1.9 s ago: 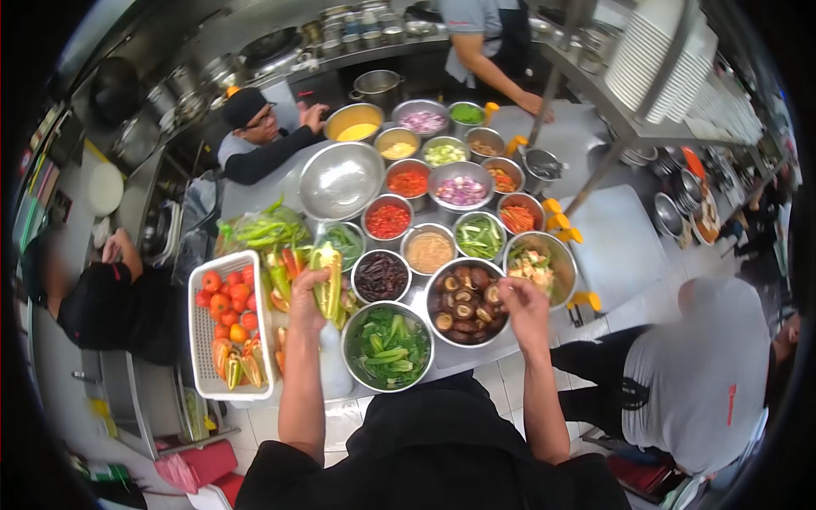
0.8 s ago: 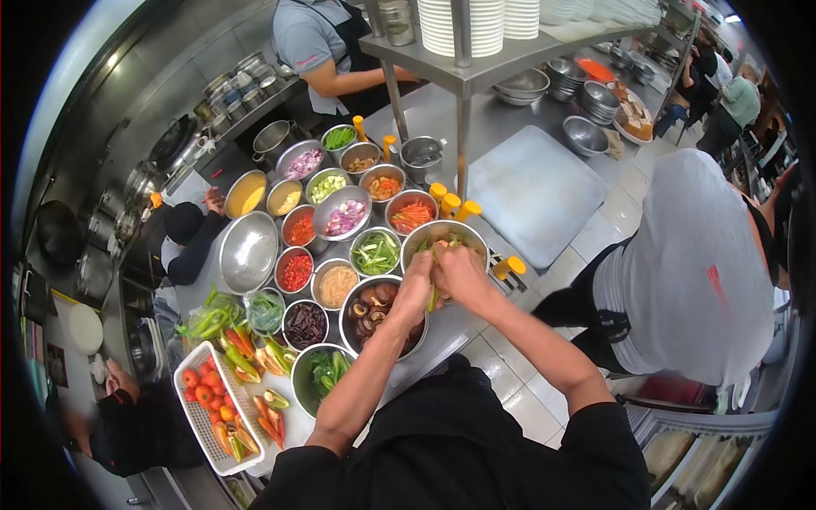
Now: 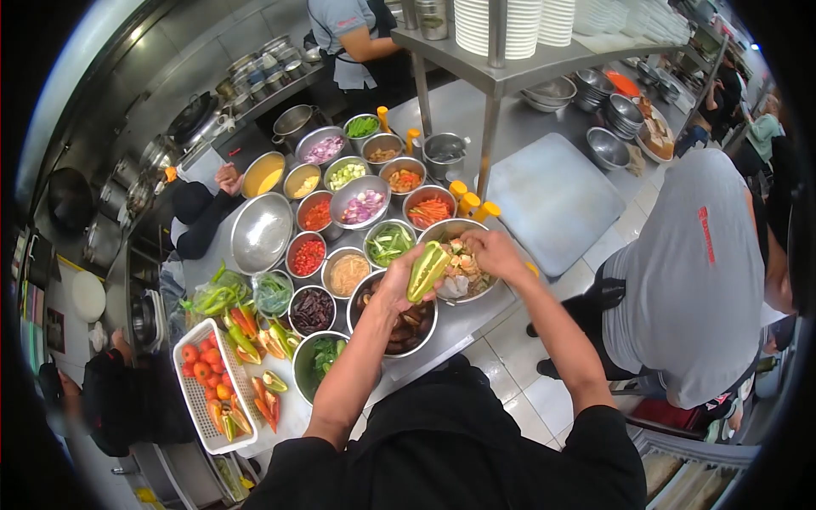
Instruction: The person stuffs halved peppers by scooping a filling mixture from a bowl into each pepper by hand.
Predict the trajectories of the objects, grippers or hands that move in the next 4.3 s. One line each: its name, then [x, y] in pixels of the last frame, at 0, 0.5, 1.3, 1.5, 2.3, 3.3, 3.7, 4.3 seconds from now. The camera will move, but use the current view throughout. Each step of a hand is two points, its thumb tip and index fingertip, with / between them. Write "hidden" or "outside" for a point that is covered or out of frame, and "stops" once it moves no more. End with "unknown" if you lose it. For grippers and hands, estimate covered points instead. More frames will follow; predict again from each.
long green pepper half: [427, 272] [435, 272] [432, 248] [441, 252] [453, 229] [222, 379] [225, 393] [226, 397]
left hand: [421, 242]/[447, 247] [431, 236]/[447, 247] [424, 217]/[441, 220] [440, 226]/[452, 220] [459, 231]/[440, 201] [199, 377]/[206, 380] [203, 390]/[197, 391] [248, 336]/[222, 328]
right hand: [470, 238]/[465, 237] [440, 252]/[443, 251] [474, 260]/[477, 261] [459, 247]/[461, 245] [477, 253]/[476, 254] [424, 252]/[426, 245] [396, 265]/[401, 258] [409, 282]/[411, 279]

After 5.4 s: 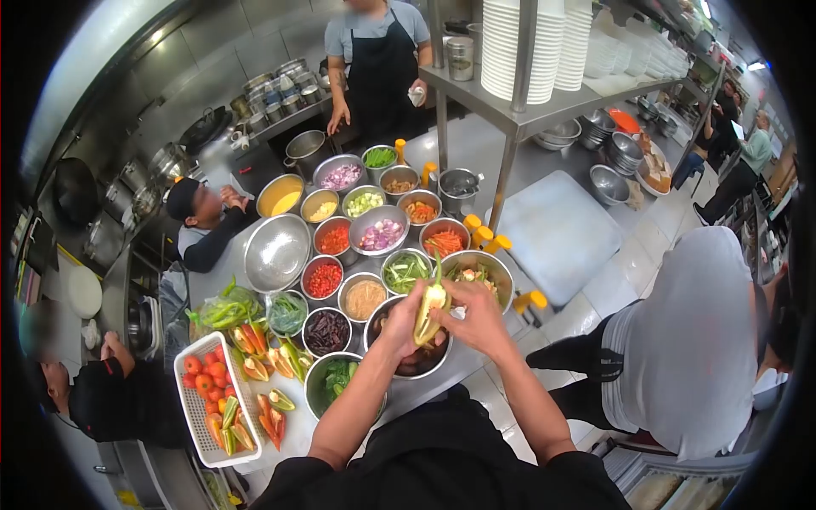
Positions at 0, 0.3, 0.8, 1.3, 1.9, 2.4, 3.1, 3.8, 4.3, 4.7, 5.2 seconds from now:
pale green pepper half with stem: [430, 312] [454, 293] [461, 297] [457, 310] [451, 301] [455, 288] [465, 284] [457, 262] [484, 281] [437, 285] [225, 395]
left hand: [420, 281]/[445, 287] [448, 262]/[469, 268] [458, 274]/[474, 281] [465, 278]/[477, 297] [451, 265]/[467, 282] [446, 252]/[468, 261] [463, 260]/[468, 256] [469, 257]/[454, 246] [492, 286]/[499, 256] [436, 275]/[441, 280] [206, 388]/[218, 395]
right hand: [439, 310]/[446, 276] [459, 291]/[471, 263] [465, 290]/[470, 283] [487, 285]/[491, 290] [459, 279]/[459, 278] [461, 284]/[464, 286] [464, 274]/[465, 275] [489, 283]/[490, 285] [503, 265]/[487, 269] [492, 280]/[486, 276] [425, 294]/[424, 290]

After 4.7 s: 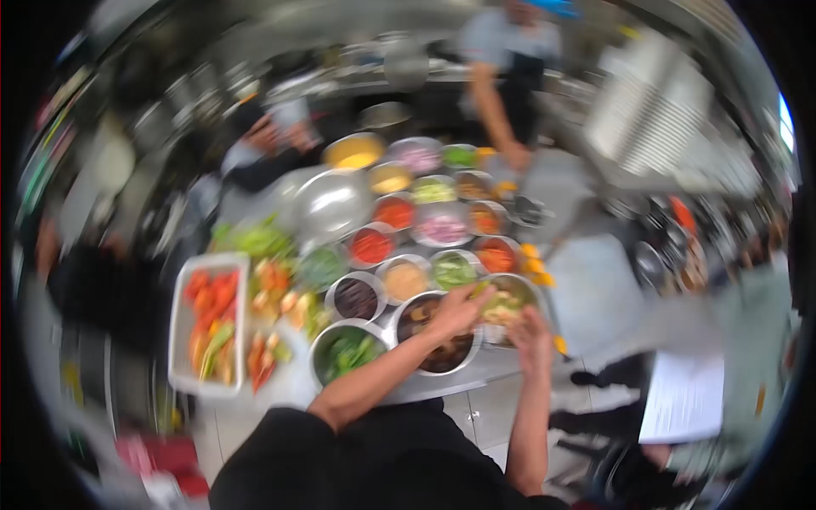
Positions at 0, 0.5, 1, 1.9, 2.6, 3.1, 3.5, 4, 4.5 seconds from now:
pale green pepper half with stem: [482, 296] [223, 321] [225, 341] stops
red-orange pepper half: [276, 275] [276, 275] [276, 275] [311, 277] [464, 338] [513, 341] [491, 329] [480, 338] [483, 334]
left hand: [492, 287]/[490, 294] [210, 308]/[217, 319] [258, 304]/[253, 303] [314, 277]/[311, 284] [459, 321]/[461, 324] [502, 288]/[508, 277] [502, 300]/[515, 321] [494, 304]/[494, 320] [487, 310]/[489, 325]
right hand: [533, 311]/[526, 306] [473, 300]/[472, 296] [441, 307]/[441, 305] [438, 327]/[438, 323] [482, 329]/[482, 316] [531, 340]/[535, 328] [510, 322]/[516, 315] [487, 325]/[500, 310] [486, 327]/[492, 316]

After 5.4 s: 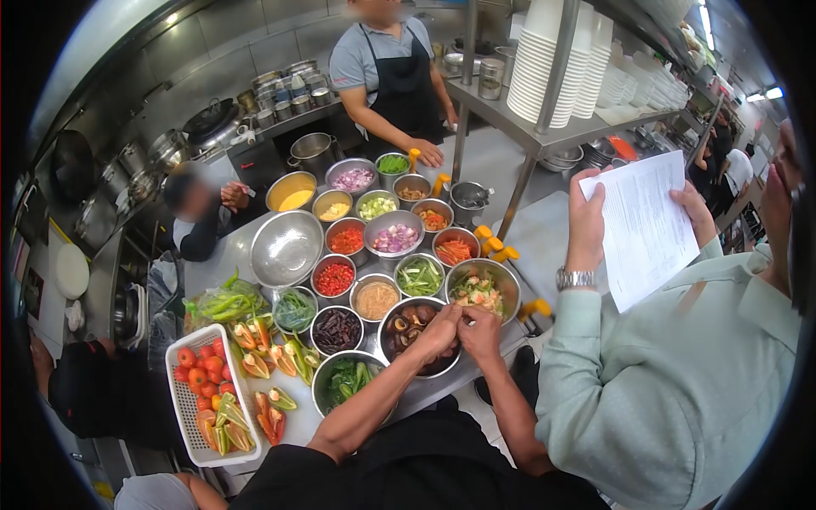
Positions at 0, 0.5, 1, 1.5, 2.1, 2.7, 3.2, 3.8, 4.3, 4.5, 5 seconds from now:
red-orange pepper half: [459, 321] [468, 311] [469, 306] [447, 314] [470, 295] [485, 268] [413, 275] [413, 269] [306, 323] [213, 396] [203, 416]
left hand: [456, 305]/[464, 316] [465, 293]/[469, 300] [471, 292]/[475, 308] [459, 290]/[467, 310] [470, 278]/[480, 286] [493, 270]/[477, 244] [496, 299]/[497, 285] [416, 272]/[407, 266] [309, 331]/[300, 330] [214, 394]/[207, 393] [219, 405]/[213, 403]
right hand: [458, 311]/[461, 307] [466, 300]/[468, 303] [471, 302]/[474, 299] [479, 302]/[475, 307] [472, 291]/[474, 293] [494, 301]/[493, 302] [495, 290]/[485, 284] [478, 307]/[478, 303] [490, 309]/[491, 302] [480, 313]/[481, 306] [475, 309]/[475, 303]

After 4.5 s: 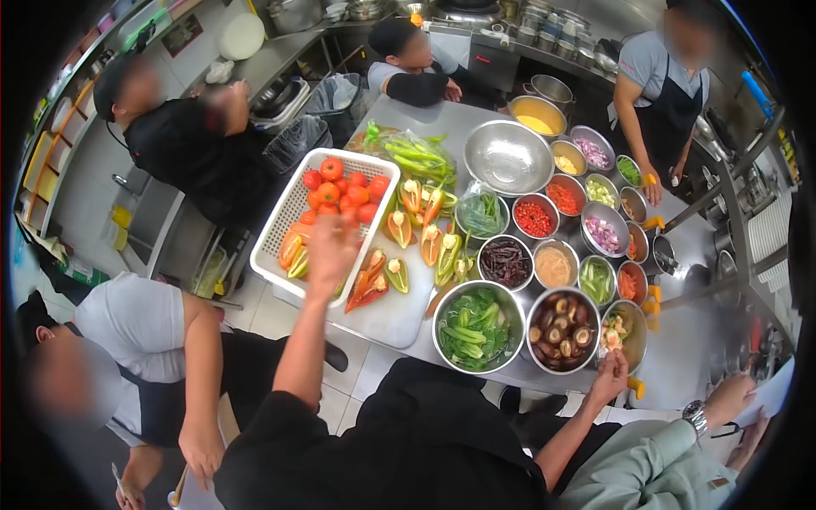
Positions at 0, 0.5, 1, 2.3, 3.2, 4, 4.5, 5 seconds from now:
red-orange pepper half: [339, 224] [306, 232] stops
yellow-orange pepper half: [399, 228] [399, 228] [401, 227] [594, 341] [616, 345] [601, 329] [607, 334] [608, 331]
left hand: [350, 226]/[342, 220] [342, 238]/[335, 231] [407, 223]/[393, 217] [614, 313]/[617, 333] [636, 331]/[628, 346] [631, 311]/[624, 333] [639, 317]/[629, 337] [639, 314]/[635, 329]
right hand: [610, 352]/[613, 347] [613, 347]/[616, 342] [600, 351]/[602, 348] [611, 341]/[624, 333] [632, 344]/[633, 342] [637, 333]/[641, 324] [627, 336]/[632, 331] [646, 335]/[641, 333]

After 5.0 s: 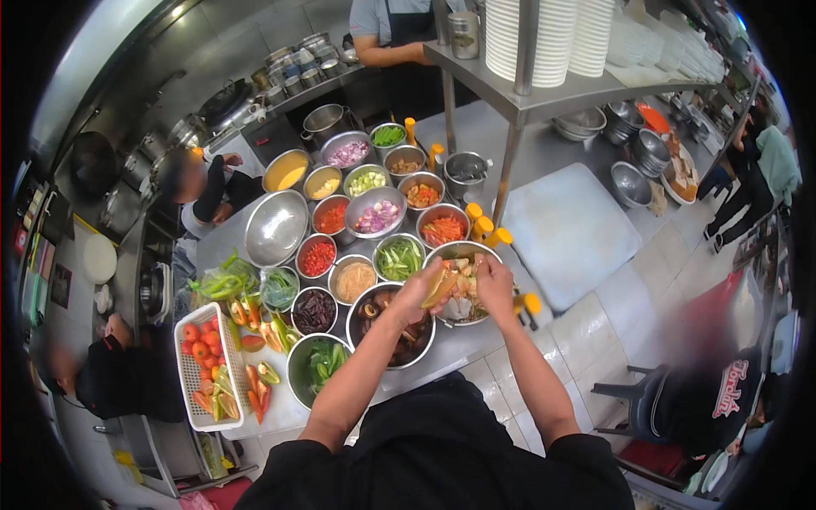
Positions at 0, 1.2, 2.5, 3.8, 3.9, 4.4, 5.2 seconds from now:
yellow-orange pepper half: [439, 289] [493, 274] [211, 370] stops
short green pepper half: [268, 374] [268, 374] [271, 375] [405, 299] [419, 298] [448, 299] [444, 299]
left hand: [439, 257]/[458, 268] [486, 280]/[478, 250] [264, 368]/[260, 361] [390, 267]/[414, 267] [406, 263]/[437, 265] [443, 264]/[465, 271] [450, 269]/[459, 284]
right hand: [478, 261]/[474, 263] [488, 257]/[469, 255] [421, 300]/[422, 295] [416, 310]/[416, 305] [429, 308]/[430, 303] [454, 293]/[461, 273] [459, 283]/[461, 277]

